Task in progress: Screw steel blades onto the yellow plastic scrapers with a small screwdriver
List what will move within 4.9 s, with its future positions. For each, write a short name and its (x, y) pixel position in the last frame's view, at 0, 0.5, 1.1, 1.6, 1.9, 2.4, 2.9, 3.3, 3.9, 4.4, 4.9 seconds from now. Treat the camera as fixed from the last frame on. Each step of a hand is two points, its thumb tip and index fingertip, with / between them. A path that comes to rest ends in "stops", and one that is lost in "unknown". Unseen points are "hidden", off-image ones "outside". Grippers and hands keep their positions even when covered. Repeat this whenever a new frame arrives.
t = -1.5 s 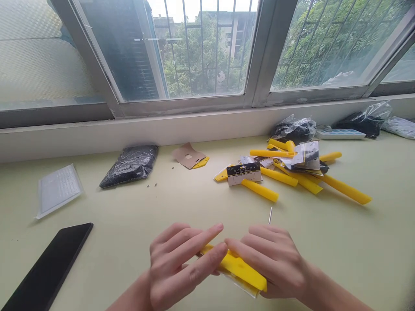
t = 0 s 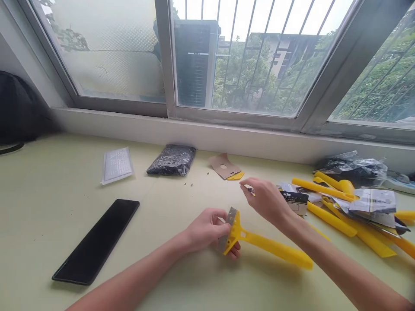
yellow scraper with steel blade: (261, 243) (258, 236) (264, 248) (273, 255) (285, 266) (238, 238) (249, 242) (244, 237) (250, 245) stops
yellow blade clamp plate: (237, 176) (241, 181) (232, 240) (231, 241) (233, 240) (234, 235) (237, 233) (240, 235) stops
small screwdriver: (251, 190) hidden hidden hidden (246, 236) (253, 231) (260, 227) (254, 222) (255, 222) (255, 224) (253, 228)
left hand: (241, 228)/(239, 232) (235, 226)/(238, 229) (240, 230)/(242, 234) (245, 229)/(245, 234) (244, 228)/(243, 237) (244, 223)/(242, 234) (245, 229)/(248, 231) (248, 231)/(250, 234) (248, 228)/(247, 235) (247, 229)/(245, 239) (243, 229)/(245, 241)
right hand: (243, 186)/(242, 192) (239, 182)/(236, 178) (247, 230)/(238, 243) (235, 230)/(228, 239) (237, 232)/(231, 245) (236, 231)/(232, 226) (239, 228)/(251, 236) (239, 226)/(234, 213) (240, 226)/(238, 214) (242, 227)/(242, 219) (241, 229)/(240, 209)

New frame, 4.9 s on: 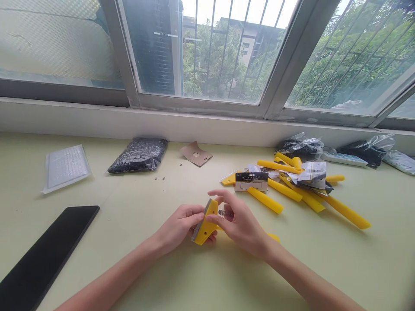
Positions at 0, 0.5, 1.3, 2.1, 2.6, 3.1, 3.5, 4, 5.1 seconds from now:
yellow scraper with steel blade: (219, 226) (248, 234) (252, 253) (230, 235) (234, 234) (227, 231) (225, 230) (229, 227) (243, 238)
yellow blade clamp plate: (207, 222) (231, 236) hidden (223, 230) (208, 228) (209, 229) (209, 232) (212, 223) hidden
small screwdriver: (222, 212) (242, 232) (252, 224) (240, 223) hidden hidden hidden hidden (261, 238)
small screw: (156, 179) (156, 179) (156, 179) (156, 179) (156, 179) (156, 176) (157, 174) (158, 171) (240, 229)
left hand: (211, 214)/(214, 225) (212, 246)/(234, 240) (224, 280)/(230, 272) (225, 238)/(222, 236) (219, 224)/(205, 217) (220, 227)/(206, 216) (221, 224)/(211, 217) (219, 226)/(209, 225) (228, 259)/(230, 260)
right hand: (211, 215)/(209, 196) (224, 244)/(221, 231) (246, 260)/(237, 254) (220, 228)/(228, 236) (180, 177)/(181, 177) (159, 180)/(159, 184) (162, 178)/(162, 186) (167, 174)/(167, 182) (254, 244)/(240, 236)

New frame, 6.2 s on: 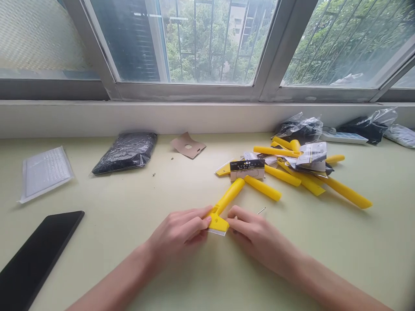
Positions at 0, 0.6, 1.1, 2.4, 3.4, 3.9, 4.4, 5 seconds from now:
yellow scraper with steel blade: (225, 203) (228, 208) (231, 214) (230, 216) (214, 219) (224, 219) stops
small screwdriver: (261, 213) (261, 233) (247, 234) (232, 154) (143, 155) (213, 180) (230, 193) (230, 198)
small screw: (228, 220) (234, 221) (218, 232) hidden hidden hidden hidden hidden
small screw: (154, 175) (154, 175) (154, 175) (154, 175) (153, 174) (203, 199) (210, 204) (211, 205)
left hand: (207, 227)/(207, 235) (212, 235)/(214, 240) (217, 244)/(218, 248) (214, 220)/(214, 212) (210, 218)/(205, 209) (211, 218)/(207, 211) (214, 215)/(209, 210) (214, 216)/(210, 211)
right hand: (232, 226)/(229, 237) (245, 224)/(234, 225) (233, 230)/(222, 236) (214, 158)/(207, 165) (131, 144)/(149, 158) (221, 157)/(220, 177) (246, 175)/(239, 194) (245, 185)/(236, 201)

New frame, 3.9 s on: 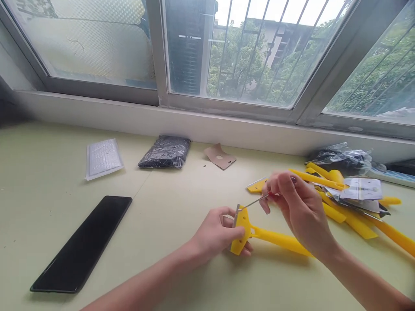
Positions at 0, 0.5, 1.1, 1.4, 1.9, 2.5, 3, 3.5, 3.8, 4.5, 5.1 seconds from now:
yellow scraper with steel blade: (266, 236) (267, 236) (267, 237) (271, 237) (264, 235) (260, 235) (261, 238) (257, 238) (259, 243) stops
yellow blade clamp plate: (241, 231) (242, 229) (242, 230) (242, 230) (243, 229) (241, 229) (245, 229) (249, 230) (251, 233) stops
small screwdriver: (267, 195) (280, 211) (280, 216) (333, 205) (278, 241) (269, 238) (274, 226) (273, 229) (282, 235) (281, 235) (276, 248)
small screw: (239, 211) (245, 217) (245, 218) (242, 218) hidden hidden hidden hidden hidden hidden hidden
left hand: (253, 232)/(244, 223) (257, 230)/(246, 223) (258, 230)/(247, 224) (258, 229)/(247, 224) (255, 229)/(248, 223) (255, 232)/(249, 224) (257, 231)/(253, 227) (257, 241)/(259, 231) (259, 247)/(264, 234) stops
right hand: (280, 175)/(274, 193) (301, 197)/(290, 214) (301, 207)/(286, 220) (327, 199)/(320, 206) (264, 239)/(255, 233) (258, 237)/(256, 243) (255, 224)/(262, 232) (253, 227)/(269, 237) (258, 234)/(266, 240) (261, 234)/(263, 237) (268, 242)/(255, 238)

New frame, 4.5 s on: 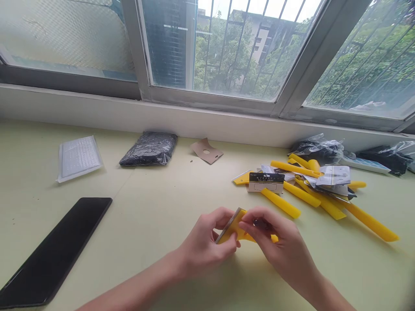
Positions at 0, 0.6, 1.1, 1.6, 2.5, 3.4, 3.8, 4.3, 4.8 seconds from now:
yellow scraper with steel blade: (243, 233) (241, 235) (244, 235) (244, 236) (256, 236) (250, 235) (251, 236) (247, 235) (247, 236)
yellow blade clamp plate: (235, 226) (235, 227) (235, 227) (235, 228) (227, 228) stops
small screwdriver: (261, 224) (257, 236) (265, 239) (262, 225) (285, 184) (253, 207) (252, 207) (250, 208) (253, 216)
left hand: (241, 238)/(248, 223) (243, 239)/(248, 225) (242, 238)/(247, 225) (243, 239)/(248, 226) (242, 221)/(231, 221) (245, 223)/(234, 221) (243, 223)/(235, 222) stops
right hand: (243, 225)/(245, 227) (250, 231)/(237, 229) (254, 234)/(245, 231) (246, 227)/(250, 224) (275, 186)/(265, 187) (250, 202)/(253, 217) (258, 204)/(245, 188) (258, 212)/(247, 202) (249, 220)/(252, 216)

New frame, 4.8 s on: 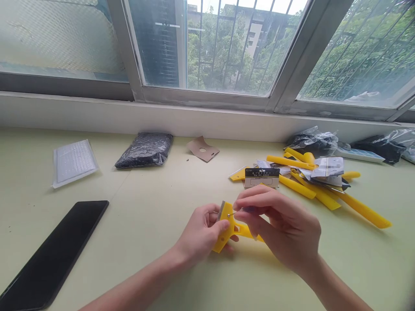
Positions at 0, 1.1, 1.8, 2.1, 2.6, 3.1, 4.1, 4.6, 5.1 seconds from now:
yellow scraper with steel blade: (243, 231) (234, 231) (233, 231) (236, 231) (236, 232) (235, 229) (238, 226) (240, 217) (235, 208)
yellow blade clamp plate: (224, 227) (225, 227) (224, 227) (224, 227) (224, 227) (225, 227) (222, 224) (218, 217) (213, 207)
small screwdriver: (245, 211) (244, 209) (243, 217) (245, 216) (245, 214) (243, 212) (239, 212) (247, 191) (215, 154)
small screw: (228, 215) (228, 214) (228, 216) hidden hidden hidden (224, 214) (219, 204) (214, 195)
left hand: (239, 220)/(233, 219) (237, 219)/(233, 219) (238, 221)/(230, 221) (238, 220)/(227, 221) (237, 219)/(226, 221) (237, 217)/(225, 222) (233, 214)/(221, 218) (227, 205)/(217, 210) (217, 202)/(211, 199)
right hand: (241, 215)/(243, 211) (243, 221)/(238, 210) (238, 226)/(244, 216) (240, 225)/(252, 226) (240, 223)/(243, 216) (238, 220)/(247, 223) (247, 215)/(238, 207) (260, 175)/(249, 182) (215, 156)/(214, 156)

